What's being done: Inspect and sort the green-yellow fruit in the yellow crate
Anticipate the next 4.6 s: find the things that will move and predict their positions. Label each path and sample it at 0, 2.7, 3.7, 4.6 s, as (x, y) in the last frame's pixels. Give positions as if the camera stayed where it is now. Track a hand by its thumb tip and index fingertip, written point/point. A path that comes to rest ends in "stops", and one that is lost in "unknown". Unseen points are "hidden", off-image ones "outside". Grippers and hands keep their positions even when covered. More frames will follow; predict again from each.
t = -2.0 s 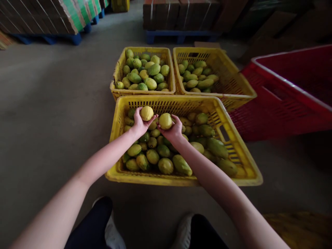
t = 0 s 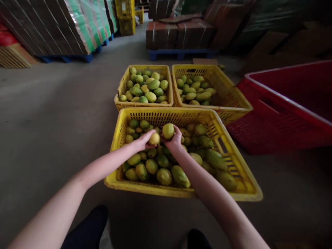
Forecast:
large spotted yellow fruit: hidden hidden (169, 129) (178, 128)
left hand: (156, 131)/(158, 135) (149, 151)/(150, 143) (153, 149)/(155, 146) (157, 151)/(159, 149)
right hand: (172, 126)/(168, 125) (175, 131)/(178, 130) (167, 125)/(172, 130) (180, 127)/(174, 124)

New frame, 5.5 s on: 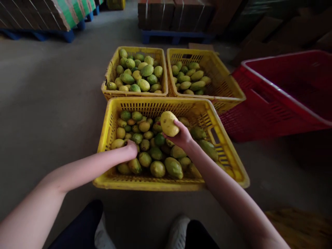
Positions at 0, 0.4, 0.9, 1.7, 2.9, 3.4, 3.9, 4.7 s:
large spotted yellow fruit: (169, 123) (167, 121) (164, 127) (165, 129) (178, 126) (170, 118) (165, 115) (165, 117)
small green-yellow fruit: (143, 137) (152, 128) (149, 128) (151, 125) (151, 117) (145, 116) (140, 115) (139, 115)
right hand: (170, 120)/(164, 118) (161, 128)/(167, 116) (154, 137)/(163, 121) (155, 135)/(165, 122) (187, 106)/(180, 116) (176, 98)/(167, 107) (173, 97)/(162, 105) (173, 101)/(164, 107)

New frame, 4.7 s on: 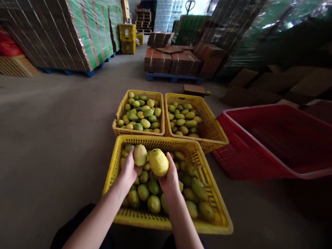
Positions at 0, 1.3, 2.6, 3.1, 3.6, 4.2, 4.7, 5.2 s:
right hand: (165, 151)/(159, 153) (150, 156)/(156, 154) unknown

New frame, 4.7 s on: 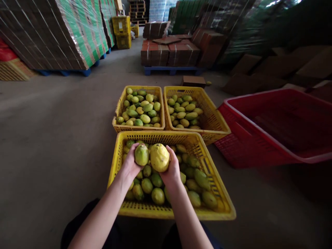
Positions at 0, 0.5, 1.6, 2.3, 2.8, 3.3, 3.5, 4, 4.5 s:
large spotted yellow fruit: (160, 157) (158, 151) (163, 150) (164, 148) (178, 152) (182, 153) (179, 152) (159, 160) hidden
small green-yellow fruit: (142, 155) (142, 146) (148, 146) (147, 144) (140, 151) (126, 101) (128, 103) hidden hidden
left hand: (139, 144)/(141, 144) (136, 141)/(141, 139) (147, 141)/(145, 139) (151, 154)/(143, 136) (140, 144)/(143, 145) (128, 106)/(127, 107) (129, 133)/(129, 133) (129, 159)/(131, 160) (129, 158)/(130, 161)
right hand: (164, 145)/(160, 147) (162, 144)/(156, 146) (165, 143)/(161, 145) (155, 154)/(164, 140) (187, 140)/(177, 142) (191, 142)/(183, 142) (183, 143)/(178, 143) (162, 146)/(158, 150) unknown

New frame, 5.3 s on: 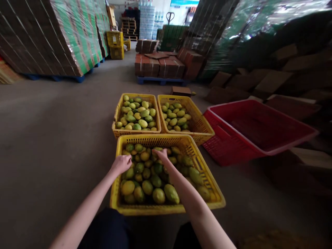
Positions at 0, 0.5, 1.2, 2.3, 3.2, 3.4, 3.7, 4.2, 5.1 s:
oblong green-yellow fruit: (157, 151) (209, 154) (218, 157) (203, 153) (171, 153) (175, 154) (170, 158) stops
ridged green-yellow fruit: (175, 180) (175, 180) (175, 180) (176, 178) (159, 162) (154, 157) stops
left hand: (129, 161)/(130, 163) (137, 161)/(137, 163) (152, 155)/(149, 156) (179, 186)/(176, 172) unknown
right hand: (154, 150)/(159, 147) (220, 142)/(196, 136) (224, 148)/(217, 144) (208, 144)/(208, 145) (179, 142)/(171, 143) (181, 144)/(171, 145) (176, 149)/(166, 149) stops

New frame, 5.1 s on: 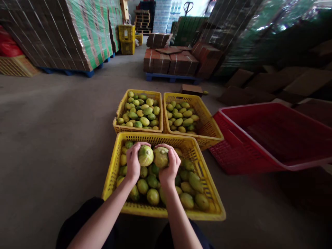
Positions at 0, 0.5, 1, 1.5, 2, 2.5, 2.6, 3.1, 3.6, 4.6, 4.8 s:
oblong green-yellow fruit: (161, 157) (162, 152) (159, 153) (161, 151) (162, 151) (162, 148) (162, 151) (161, 156) (164, 148) (165, 156) (165, 157)
ridged green-yellow fruit: (146, 156) (142, 151) (140, 147) (141, 146) (140, 146) (143, 146) (141, 145) (144, 155) (146, 145) (140, 150) (140, 150)
right hand: (169, 149)/(159, 148) (163, 144)/(163, 145) (166, 143)/(163, 145) (165, 142)/(163, 144) (165, 142)/(164, 143) (168, 140)/(164, 141) (169, 139)/(164, 141) (173, 145)/(160, 147) (171, 141)/(167, 140) (172, 147)/(169, 141) (172, 147)/(168, 141)

